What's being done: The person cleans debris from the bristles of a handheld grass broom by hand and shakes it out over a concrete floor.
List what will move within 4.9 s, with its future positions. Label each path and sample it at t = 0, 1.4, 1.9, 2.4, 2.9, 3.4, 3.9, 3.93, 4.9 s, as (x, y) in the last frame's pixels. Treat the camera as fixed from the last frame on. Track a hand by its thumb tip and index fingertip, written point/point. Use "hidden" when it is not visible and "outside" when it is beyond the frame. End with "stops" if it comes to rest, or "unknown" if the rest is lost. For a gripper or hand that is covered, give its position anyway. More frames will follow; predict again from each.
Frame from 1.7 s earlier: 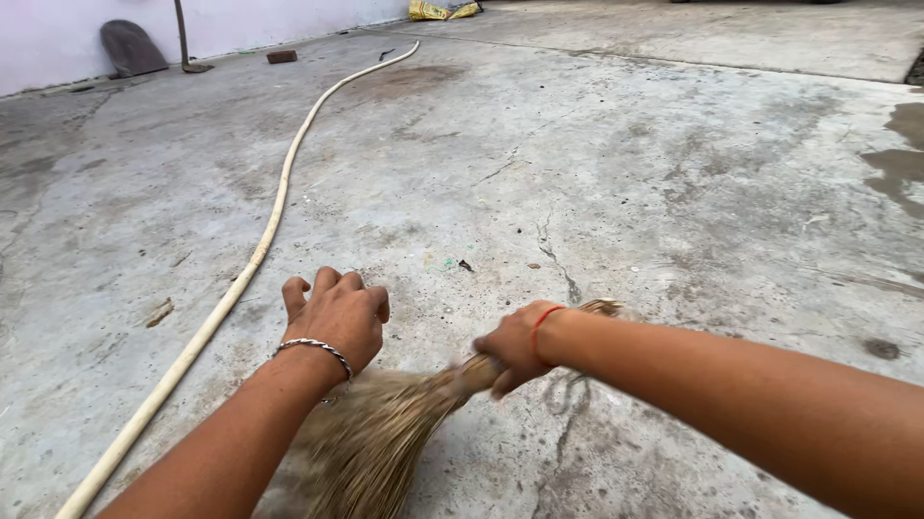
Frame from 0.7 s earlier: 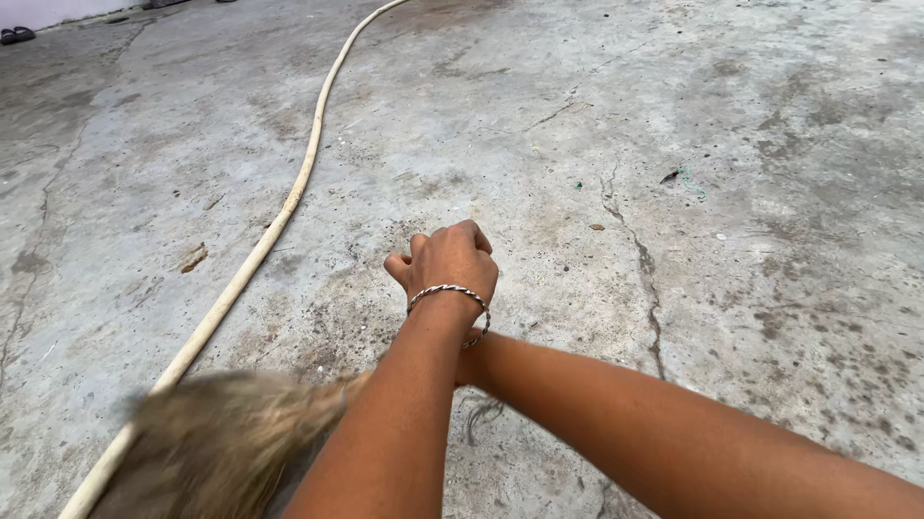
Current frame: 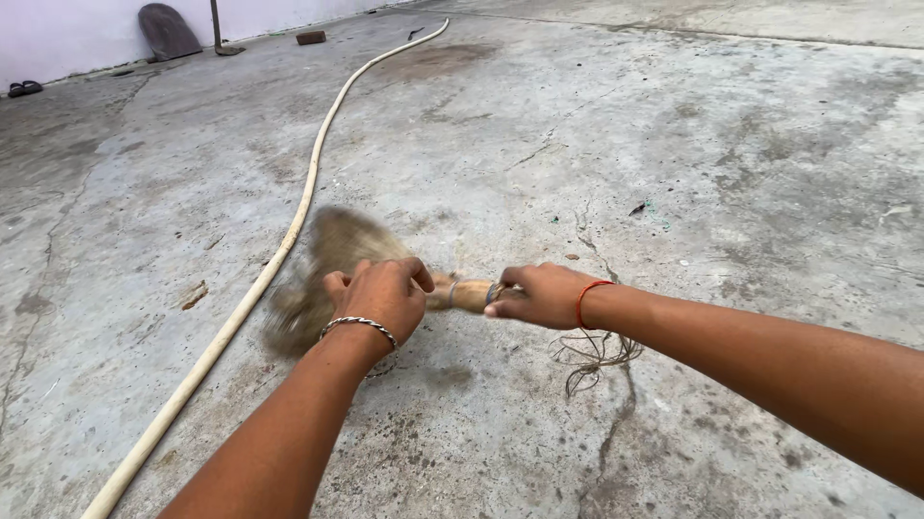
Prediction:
handheld grass broom: (383, 274) (560, 246) (521, 400) (571, 215) (588, 288) (578, 299) (581, 195) (568, 198) (313, 283)
left hand: (412, 294)/(429, 293) (406, 316)/(425, 316) (472, 312)/(482, 307) (526, 263)/(529, 253) (584, 213)/(584, 211) (586, 220)/(588, 215) (544, 201)/(547, 196) (545, 199)/(548, 192) (494, 188)/(494, 182)
right hand: (488, 316)/(503, 294) (602, 257)/(636, 243) (623, 354)/(622, 322) (619, 247)/(640, 239) (655, 292)/(668, 268) (681, 290)/(706, 271) (630, 228)/(668, 228) (614, 233)/(651, 231) (440, 262)/(452, 257)

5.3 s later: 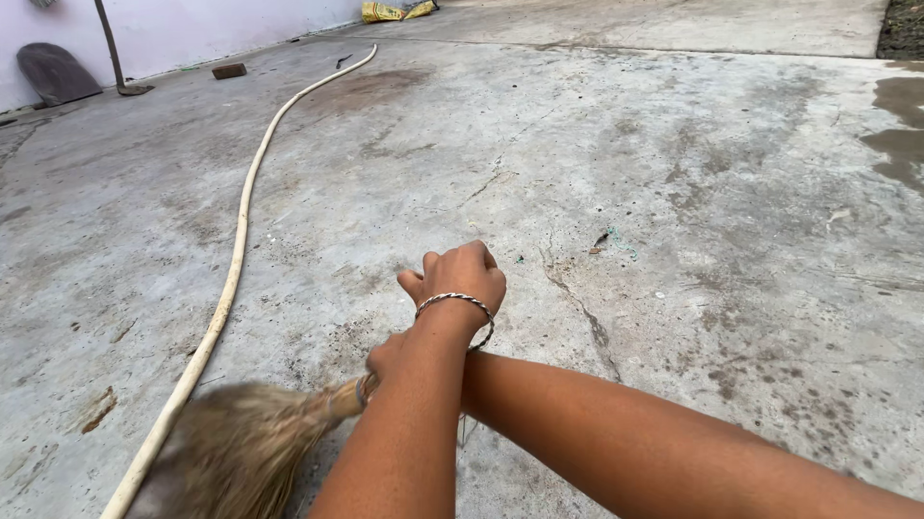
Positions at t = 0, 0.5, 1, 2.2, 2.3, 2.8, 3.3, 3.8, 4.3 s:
handheld grass broom: (282, 425) (487, 250) (434, 442) (515, 278) (504, 260) (517, 357) (483, 373) (556, 270) (549, 395)
left hand: (485, 280)/(490, 271) (407, 287)/(406, 274) (457, 293)/(463, 260) (464, 331)/(467, 309) (465, 332)/(466, 310) (462, 332)/(465, 308) (472, 332)/(481, 307) (480, 341)/(483, 310) (469, 333)/(473, 315)
right hand: (389, 376)/(406, 359) (521, 271)/(550, 270) (511, 399)/(502, 374) (583, 273)/(611, 249) (577, 256)/(605, 232) (621, 313)/(645, 285) (610, 321)/(632, 292) (635, 263)/(680, 249) (661, 331)/(681, 300)

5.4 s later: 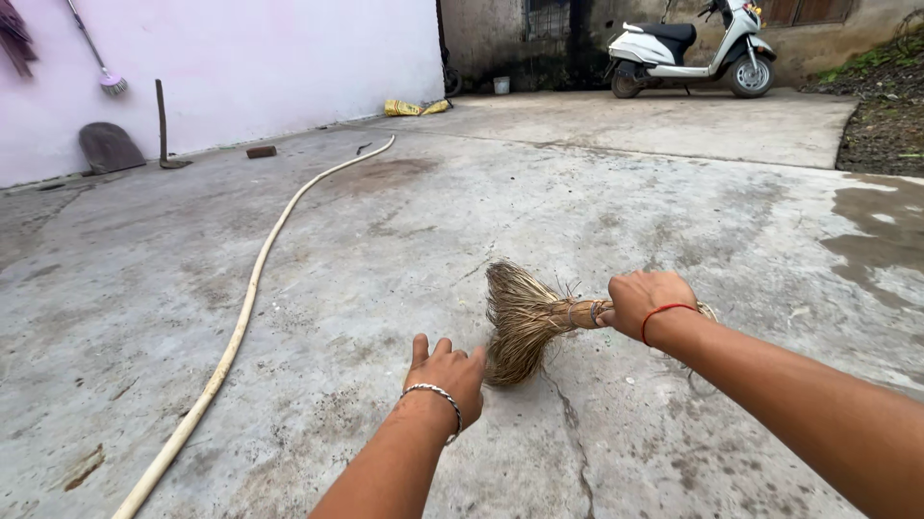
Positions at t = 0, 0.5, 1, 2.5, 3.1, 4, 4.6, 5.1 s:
handheld grass broom: (541, 317) (495, 456) (493, 361) (514, 312) (552, 309) (357, 333) (303, 374) (378, 286)
left hand: (468, 392)/(472, 371) (455, 376)/(465, 356) (452, 388)/(463, 357) (509, 334)/(529, 287) (520, 295)/(530, 258) (485, 279)/(470, 255) (373, 312)/(367, 305) (396, 309)/(388, 303)
right hand: (596, 324)/(631, 313) (562, 417)/(572, 386) (586, 351)/(616, 333) (571, 343)/(605, 341) (580, 326)/(613, 325) (464, 345)/(485, 337) (395, 362)/(425, 359) (442, 324)/(477, 330)

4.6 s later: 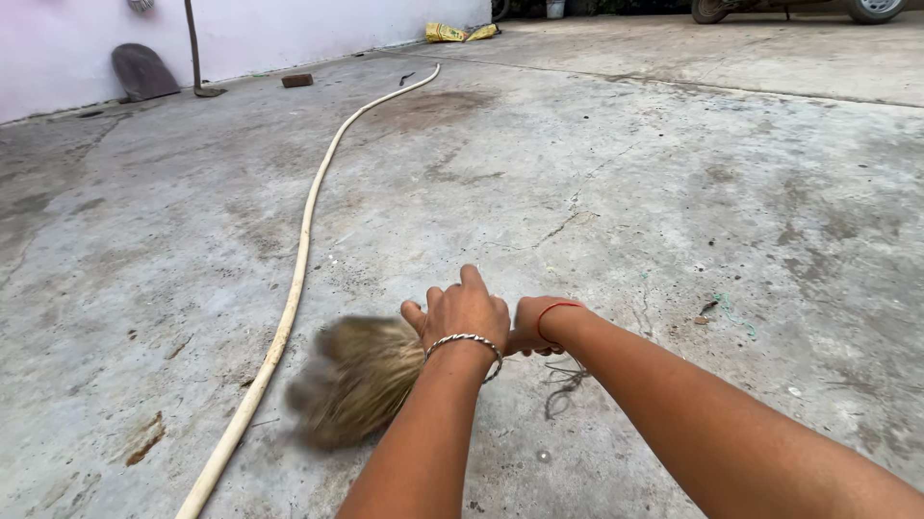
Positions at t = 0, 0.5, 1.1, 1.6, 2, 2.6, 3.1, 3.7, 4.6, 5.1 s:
handheld grass broom: (393, 368) (485, 268) (578, 298) (560, 414) (629, 240) (452, 228) (732, 277) (624, 353) (578, 318) (837, 458)
left hand: (490, 305)/(475, 293) (515, 302)/(500, 291) (495, 316)/(482, 307) (516, 333)/(502, 322) (552, 315)/(537, 320) (562, 280)/(508, 286) (713, 392)/(700, 334) (574, 357)/(561, 336) (570, 348)/(534, 323) (808, 474)/(795, 423)
right hand: (502, 360)/(536, 356) (570, 321)/(607, 327) (657, 327)/(687, 314) (690, 357)/(714, 330) (695, 252)/(734, 264) (599, 262)/(598, 257) (550, 235)/(558, 208) (630, 286)/(640, 251) (617, 330)/(598, 281) (657, 280)/(635, 241)

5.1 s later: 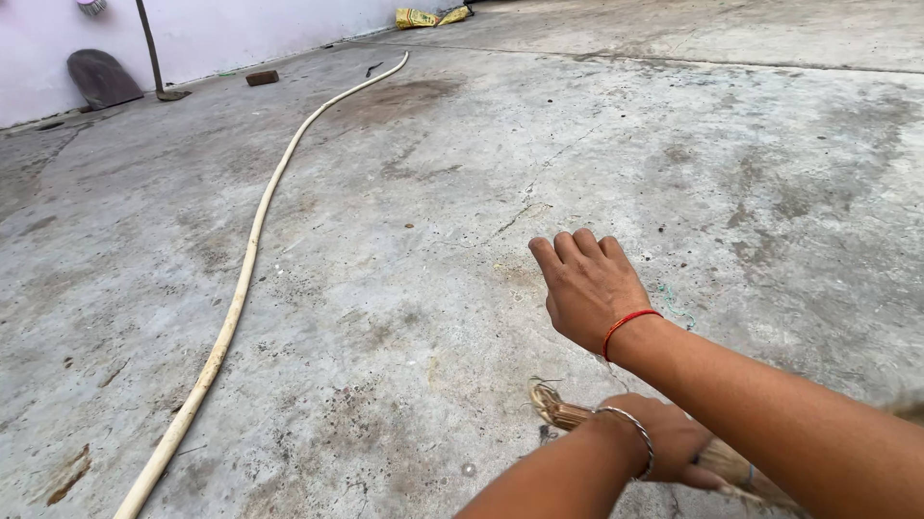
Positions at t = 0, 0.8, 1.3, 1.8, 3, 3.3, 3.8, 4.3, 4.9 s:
handheld grass broom: (751, 469) (705, 356) (529, 266) (667, 212) (802, 322) (630, 283) (640, 256) (506, 273) (568, 392)
left hand: (720, 488)/(714, 430) (645, 407)/(610, 370) (530, 312)/(497, 323) (614, 269)/(604, 290) (590, 301)/(581, 304) (583, 308)/(567, 312) (554, 299)/(535, 302) (514, 322)/(509, 267) (465, 328)/(482, 306)
right hand: (563, 288)/(540, 247) (630, 299)/(608, 256) (599, 297)/(623, 263) (661, 296)/(674, 299) (690, 308)/(698, 305) (625, 324)/(625, 322) (616, 301)/(615, 302) (542, 308)/(553, 309) (712, 371)/(692, 371)

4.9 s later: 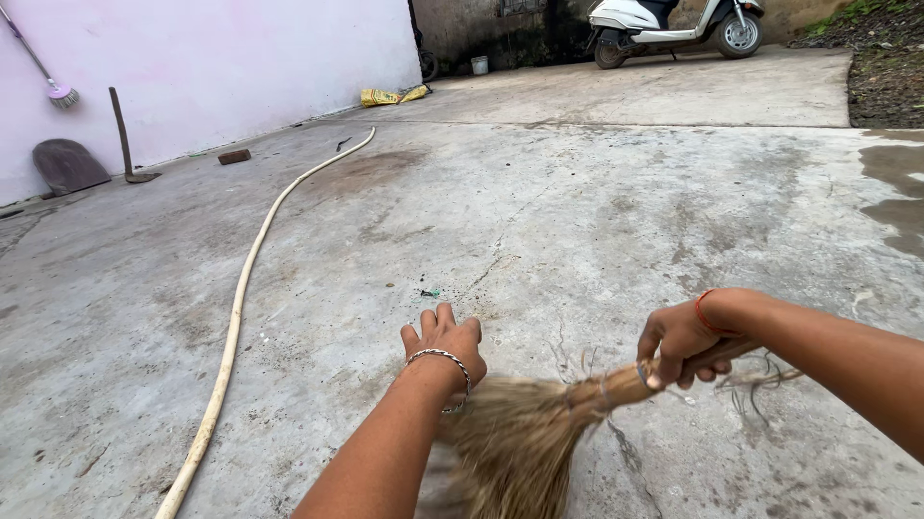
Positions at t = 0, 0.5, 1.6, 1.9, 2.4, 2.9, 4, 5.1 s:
handheld grass broom: (556, 415) (436, 359) (444, 413) (461, 323) (256, 496) (276, 378) (183, 514) (374, 388)
left hand: (461, 364)/(473, 345) (474, 360)/(480, 333) (417, 363)/(427, 340) (398, 353)/(399, 327) (445, 290)/(449, 283) (342, 332)/(336, 316) (328, 369)/(331, 339) (351, 356)/(358, 323)
right hand: (672, 380)/(657, 384) (539, 386)/(540, 359) (527, 404)/(521, 378) (507, 351)/(525, 334) (358, 478)/(378, 450) (371, 381)/(388, 353) (315, 475)/(312, 455) (432, 363)/(444, 345)

